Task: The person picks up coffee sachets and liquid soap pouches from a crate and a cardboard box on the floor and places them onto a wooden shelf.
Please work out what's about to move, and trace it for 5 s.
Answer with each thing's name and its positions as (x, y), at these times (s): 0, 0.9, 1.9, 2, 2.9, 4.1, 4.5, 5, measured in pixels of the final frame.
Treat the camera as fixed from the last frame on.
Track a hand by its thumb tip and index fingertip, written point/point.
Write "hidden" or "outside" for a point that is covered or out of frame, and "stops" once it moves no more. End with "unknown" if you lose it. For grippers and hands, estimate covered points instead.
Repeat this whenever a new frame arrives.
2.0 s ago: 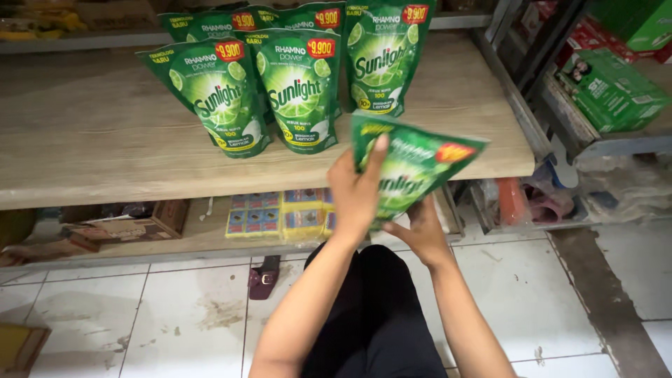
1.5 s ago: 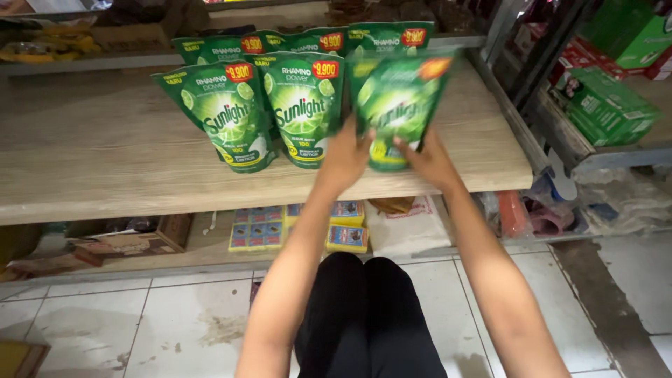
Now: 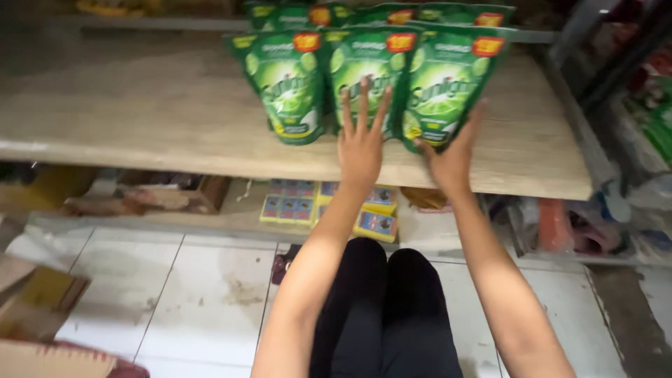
left hand: (370, 132)/(388, 87) outside outside outside outside outside outside outside
right hand: (413, 140)/(479, 100) outside outside outside outside outside outside/(159, 371) (177, 317)/(185, 309)

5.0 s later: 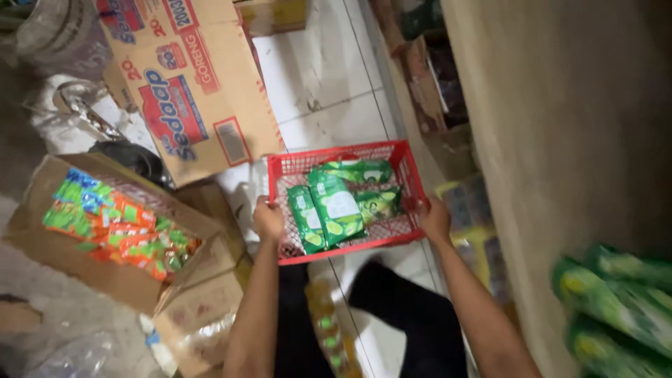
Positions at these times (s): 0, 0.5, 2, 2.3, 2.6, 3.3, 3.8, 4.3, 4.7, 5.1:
red plastic crate: (346, 200) (340, 171) (336, 176) stops
green Sunlight soap pouch: (338, 208) (338, 208) (322, 177) (326, 181) (321, 174) (310, 176) (318, 179) (366, 247) (414, 283) (449, 346)
green Sunlight soap pouch: (379, 203) (379, 203) (379, 203) (372, 201) (365, 199) (348, 193) (413, 194) (437, 270) (451, 317) (470, 368)
left hand: (273, 204)/(272, 198) (288, 160)/(282, 160) (316, 180)/(312, 159) (310, 176)/(303, 167) (310, 175)/(314, 177) (297, 166)/(302, 175) (296, 171)/(310, 175) (341, 227)/(357, 225) (401, 271)/(409, 268) (446, 335)/(450, 335)
right hand: (418, 198)/(422, 198) (391, 186)/(400, 180) (344, 171)/(342, 153) (359, 161)/(355, 153) (337, 176)/(337, 166) (357, 200)/(360, 185) (417, 229)/(411, 213) (463, 335)/(468, 340) outside outside

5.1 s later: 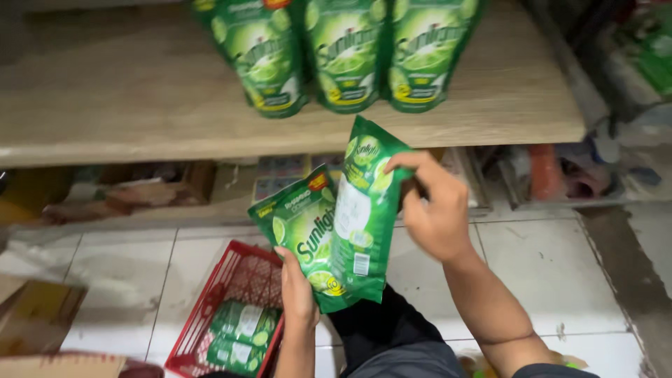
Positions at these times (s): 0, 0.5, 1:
green Sunlight soap pouch: (310, 239) (354, 207) (352, 168)
green Sunlight soap pouch: (365, 210) (399, 246) (398, 229)
left hand: (280, 247)/(309, 233) (363, 246)/(366, 235) (370, 203)/(374, 203)
right hand: (408, 183)/(393, 168) (368, 246)/(346, 212) (422, 220)/(424, 195)

